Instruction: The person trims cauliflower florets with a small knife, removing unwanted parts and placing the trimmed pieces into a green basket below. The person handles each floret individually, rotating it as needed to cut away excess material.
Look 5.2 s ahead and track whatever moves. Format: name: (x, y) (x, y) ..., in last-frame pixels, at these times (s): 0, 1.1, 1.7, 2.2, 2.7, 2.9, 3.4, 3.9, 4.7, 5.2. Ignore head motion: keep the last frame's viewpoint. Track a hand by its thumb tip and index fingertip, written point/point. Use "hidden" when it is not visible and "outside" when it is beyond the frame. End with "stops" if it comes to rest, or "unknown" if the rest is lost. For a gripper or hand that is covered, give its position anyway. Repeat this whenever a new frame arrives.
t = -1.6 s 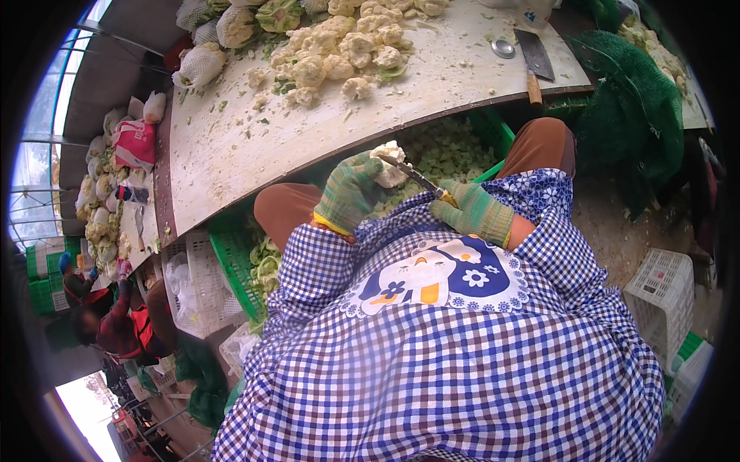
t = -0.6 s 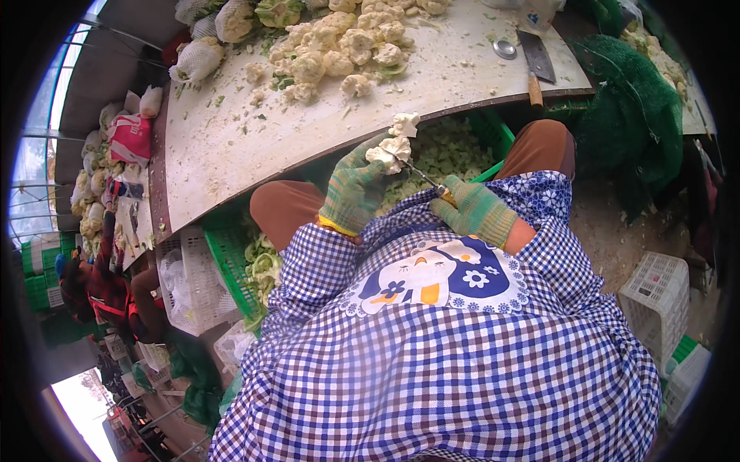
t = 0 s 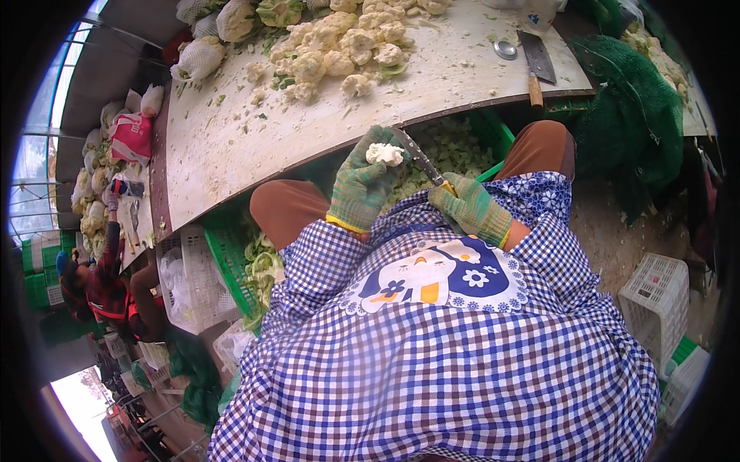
small yellow-handled knife: (427, 165) (407, 158) (426, 147) (411, 142) (402, 149) (408, 156) (413, 151) (412, 152) (404, 159) (434, 136)
cauliflower floret: (303, 92) (303, 92) (306, 91) (306, 88) (359, 114) (371, 124) (400, 144) (389, 141) (397, 149) hidden
left hand: (379, 159)/(380, 130) (376, 149)/(373, 131) (310, 99)/(299, 87) (301, 95)/(304, 87) (344, 126)/(355, 110) (353, 134)/(366, 118) (377, 145)/(395, 130) (360, 137)/(380, 126) (388, 148)/(396, 132) (356, 94)/(361, 71)
right hand: (430, 192)/(437, 199) (410, 180)/(414, 193) (428, 169)/(433, 178) (415, 169)/(425, 168) (406, 176)/(420, 167) (413, 182)/(427, 171) (420, 183)/(422, 188) (414, 183)/(425, 176) (406, 182)/(409, 186) (431, 156)/(435, 166)

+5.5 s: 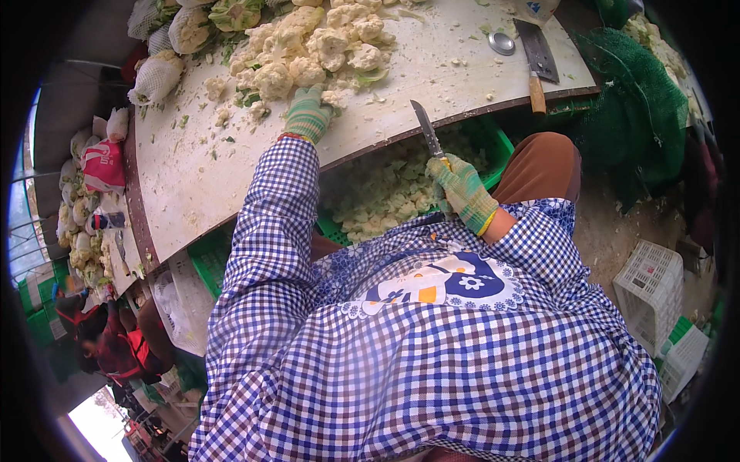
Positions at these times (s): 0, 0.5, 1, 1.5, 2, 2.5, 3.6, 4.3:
small yellow-handled knife: (431, 139) (393, 193) (393, 206) (398, 202) (353, 178) (304, 97) (344, 156) (401, 150)
round cauliflower floret: (332, 99) (337, 176) (338, 195) (352, 193) (319, 173) (281, 117) (309, 144) hidden
cauliflower fragment: hidden hidden hidden hidden hidden hidden (277, 115) (299, 103)
left hand: (328, 106)/(322, 85) (310, 169)/(336, 140) (317, 190)/(330, 150) (334, 190)/(349, 155) (316, 176)/(319, 144) (284, 124)/(269, 106) (303, 139)/(321, 122) (302, 109)/(292, 96)
right hand: (429, 164)/(432, 176) (403, 227)/(410, 211) (405, 241)/(420, 223) (405, 230)/(423, 216) (369, 203)/(376, 208) (305, 113)/(314, 131) (351, 181)/(363, 167) (401, 191)/(410, 188)

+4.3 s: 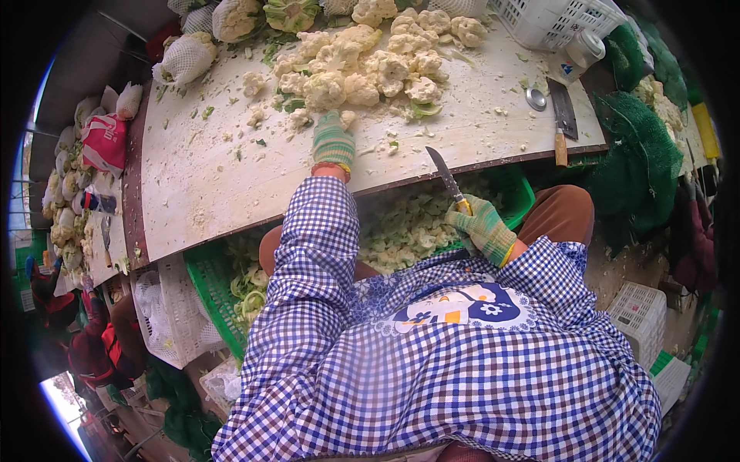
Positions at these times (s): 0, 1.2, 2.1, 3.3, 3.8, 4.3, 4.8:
small yellow-handled knife: (450, 182) (456, 156) (456, 159) (464, 179) (474, 162) (422, 67) (406, 77)
tiny cauliflower piece: (256, 117) (256, 117) (250, 112) (450, 223) hidden hidden hidden
large cauliflower floret: (325, 90) (325, 90) (325, 90) (325, 90) (312, 82) (381, 105) (370, 111)
left hand: (350, 126)/(341, 111) (309, 123)/(294, 109) (258, 114)/(247, 107) (380, 175)/(362, 141) (320, 76)/(300, 73) (343, 104)/(369, 104) (353, 112)/(344, 102)
right hand: (446, 219)/(453, 218) (454, 191)/(463, 182) (454, 191)/(460, 185) (473, 219)/(473, 198) (471, 202)/(473, 189) (400, 117)/(402, 111) (389, 108)/(391, 118)

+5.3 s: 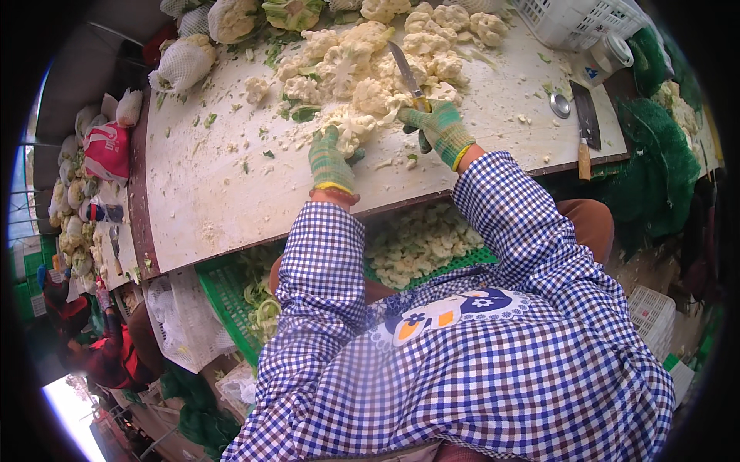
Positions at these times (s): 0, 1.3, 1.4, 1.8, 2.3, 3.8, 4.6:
small yellow-handled knife: (410, 81) (433, 79) (426, 80) (409, 110) (443, 174) (473, 219) (478, 221)
pale cauliflower floret: hidden (409, 117) (401, 117) (380, 123) (408, 144) (456, 202) (452, 223)
left hand: (328, 127)/(330, 126) (379, 126)/(349, 95) (397, 131)/(398, 113) (377, 128)/(379, 110) (405, 151)/(407, 133) (457, 210)/(458, 201) (452, 219)/(458, 212)
right hand: (400, 113)/(407, 124) (416, 117)/(413, 119) (412, 120)/(407, 120) (405, 153)/(418, 128) (446, 205)/(463, 186) (476, 245)/(481, 234) (486, 248)/(490, 235)

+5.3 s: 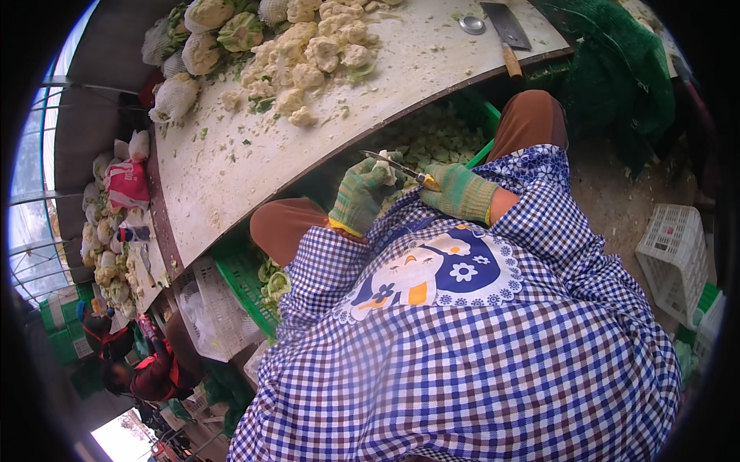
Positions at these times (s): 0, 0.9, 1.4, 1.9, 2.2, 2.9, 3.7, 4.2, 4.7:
small yellow-handled knife: (405, 170) (425, 139) (413, 142) (376, 159) (385, 161) (401, 154) (391, 177) (411, 138) (414, 140)
large cauliflower floret: (290, 102) (290, 102) (290, 102) (290, 102) (290, 102) (290, 102) (290, 102) (290, 102) (272, 102)
small cauliflower floret: (302, 117) (302, 117) (295, 132) (341, 144) (351, 144) (350, 155) (366, 160) hidden hidden
left hand: (384, 169)/(392, 167) (307, 130)/(297, 136) (296, 129)/(296, 124) (345, 156)/(337, 127) (356, 157)/(342, 128) (352, 163)/(360, 141) (362, 175)/(382, 149) (321, 143)/(299, 123) (273, 101)/(275, 96)
right hand: (423, 197)/(431, 186) (423, 171)/(431, 175) (417, 174)/(424, 174) (386, 189)/(398, 177) (393, 191)/(409, 179) (412, 180)/(420, 176) (403, 202)/(412, 192) (416, 163)/(425, 177) (414, 169)/(422, 175)

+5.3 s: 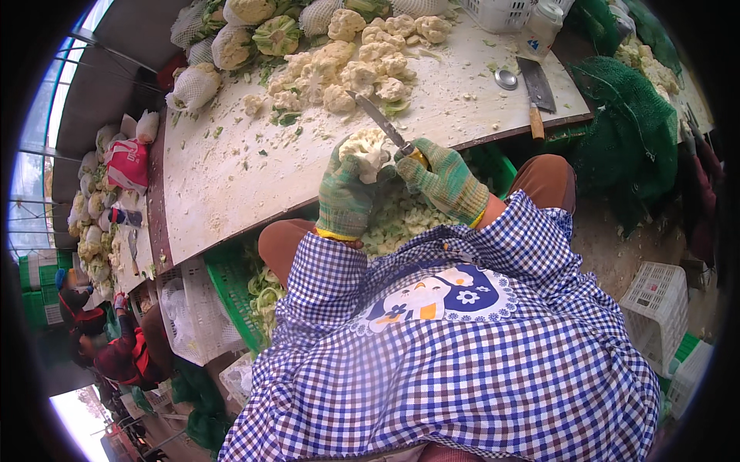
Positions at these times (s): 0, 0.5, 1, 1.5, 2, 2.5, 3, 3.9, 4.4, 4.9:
small yellow-handled knife: (392, 133) (402, 192) (409, 197) (430, 182) (417, 192) (441, 218) (426, 204) (438, 209) (425, 190) (421, 207)
large cauliflower floret: (364, 152) (372, 177) (391, 191) (387, 196) (399, 198) (400, 212) (413, 211) (405, 204) (401, 197) (396, 194)
left hand: (349, 156)/(358, 138) (350, 169)/(369, 157) (366, 178)/(388, 171) (370, 191)/(387, 175) (392, 204)/(401, 177) (387, 218)/(409, 185) (405, 225)/(415, 182) (405, 217)/(403, 178) (400, 210)/(388, 166) (389, 203)/(384, 168)
right hand: (395, 169)/(405, 161) (424, 217)/(435, 203) (419, 221)/(432, 209) (432, 214)/(435, 217) (425, 223)/(434, 212) (444, 237)/(455, 220) (435, 231)/(437, 227) (431, 233)/(444, 221) (430, 223)/(435, 221) (424, 235)/(437, 220)

